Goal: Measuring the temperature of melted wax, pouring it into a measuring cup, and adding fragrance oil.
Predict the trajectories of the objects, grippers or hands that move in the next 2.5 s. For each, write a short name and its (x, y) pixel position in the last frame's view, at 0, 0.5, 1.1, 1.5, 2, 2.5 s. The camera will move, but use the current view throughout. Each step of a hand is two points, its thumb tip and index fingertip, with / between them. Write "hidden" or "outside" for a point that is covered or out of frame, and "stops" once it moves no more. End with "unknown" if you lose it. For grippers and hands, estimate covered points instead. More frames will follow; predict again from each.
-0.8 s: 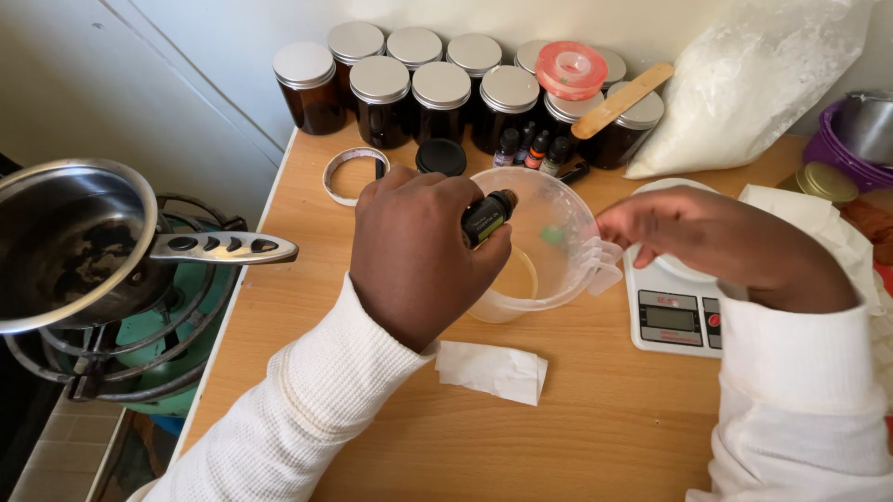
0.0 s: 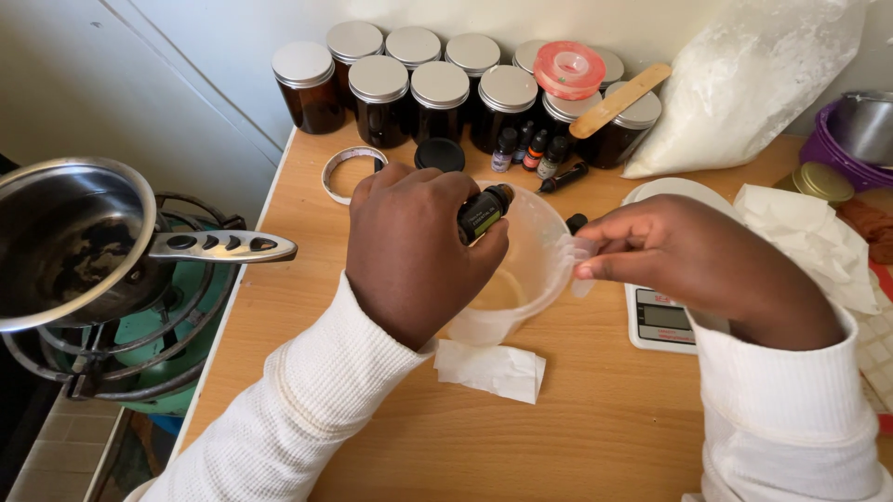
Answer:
clear plastic measuring cup: (508, 265) (506, 271) (527, 251) stops
left hand: (497, 223)/(464, 221) (489, 219)/(455, 223) (491, 222)/(456, 221) (492, 217)/(459, 216) (492, 219)/(469, 207) (493, 223)/(475, 204)
right hand: (577, 271)/(570, 282) (574, 275)/(568, 281) (598, 266)/(588, 268) (599, 266)/(596, 270) (619, 210)/(611, 214) (585, 249)/(578, 247)

